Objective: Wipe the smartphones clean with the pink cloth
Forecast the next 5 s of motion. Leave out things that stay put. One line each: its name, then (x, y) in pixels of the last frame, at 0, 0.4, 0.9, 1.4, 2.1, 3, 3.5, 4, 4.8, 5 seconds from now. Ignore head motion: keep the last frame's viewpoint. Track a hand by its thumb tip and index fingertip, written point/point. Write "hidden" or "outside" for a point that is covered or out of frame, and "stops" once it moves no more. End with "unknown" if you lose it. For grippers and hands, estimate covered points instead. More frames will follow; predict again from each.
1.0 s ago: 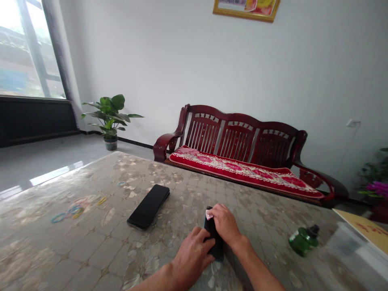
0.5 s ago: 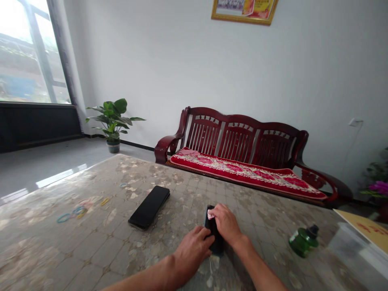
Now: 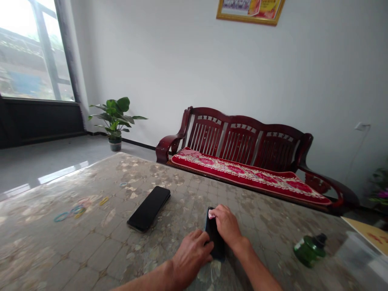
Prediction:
small pink cloth: (212, 214) (209, 222) (207, 226) (211, 230) (211, 228) (206, 229) (210, 221) (215, 209) (209, 236) (209, 238)
left hand: (212, 260)/(211, 252) (212, 261)/(208, 256) (212, 260)/(208, 256) (212, 260)/(208, 256) (212, 258)/(210, 258) (211, 256)/(210, 255) (210, 257)/(208, 259) (211, 256)/(207, 261) (205, 220)/(212, 222) (206, 224)/(223, 218)
right hand: (216, 216)/(210, 221) (215, 222)/(207, 227) (214, 223)/(206, 229) (218, 227)/(210, 233) (217, 224)/(211, 231) (213, 227)/(205, 232) (217, 221)/(209, 224) (220, 211)/(213, 212) (217, 238)/(209, 243) (215, 238)/(209, 245)

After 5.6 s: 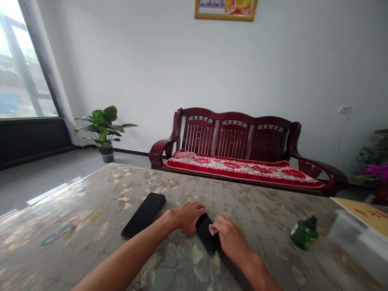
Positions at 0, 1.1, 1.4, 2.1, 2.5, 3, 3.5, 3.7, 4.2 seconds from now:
small pink cloth: (213, 230) (211, 218) (208, 210) (204, 216) (207, 213) (209, 213) (209, 216) (209, 209) (209, 214)
left hand: (195, 233)/(208, 216) (205, 268)/(209, 245) (205, 263)/(210, 244) (207, 264)/(210, 248) (207, 262)/(210, 246) (207, 261)/(210, 244) (206, 260)/(209, 244) stops
right hand: (219, 228)/(212, 236) (217, 218)/(209, 221) (212, 209)/(206, 213) (209, 215)/(203, 219) (213, 213)/(205, 216) (215, 214)/(208, 217) (215, 217)/(208, 220) (214, 210)/(208, 214) (214, 216)/(208, 219)

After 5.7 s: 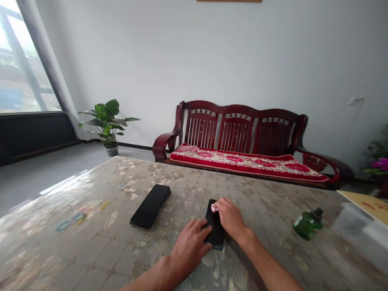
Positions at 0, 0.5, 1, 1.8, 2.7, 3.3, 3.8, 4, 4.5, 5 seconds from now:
small pink cloth: (214, 208) (215, 211) (224, 201) (217, 203) (206, 211) (215, 204) (223, 200) (223, 199) (223, 199) (229, 194)
blue-backed smartphone: (214, 225) (214, 225) (214, 220) (206, 213) (206, 212) (204, 214) (206, 212) (207, 211) (208, 210) (211, 206)
left hand: (208, 243)/(214, 230) (218, 255)/(212, 233) (222, 247)/(213, 224) (195, 224)/(199, 223) (194, 221)/(198, 220) (194, 220)/(198, 218) (195, 216)/(198, 216) (196, 213)/(196, 216) (215, 209)/(215, 207) (217, 202)/(216, 203)
right hand: (220, 208)/(213, 211) (221, 211)/(214, 215) (227, 202)/(223, 204) (223, 205)/(214, 202) (212, 212)/(204, 213) (220, 206)/(212, 207) (231, 201)/(221, 200) (229, 201)/(221, 202) (228, 202)/(221, 201) (232, 196)/(225, 194)

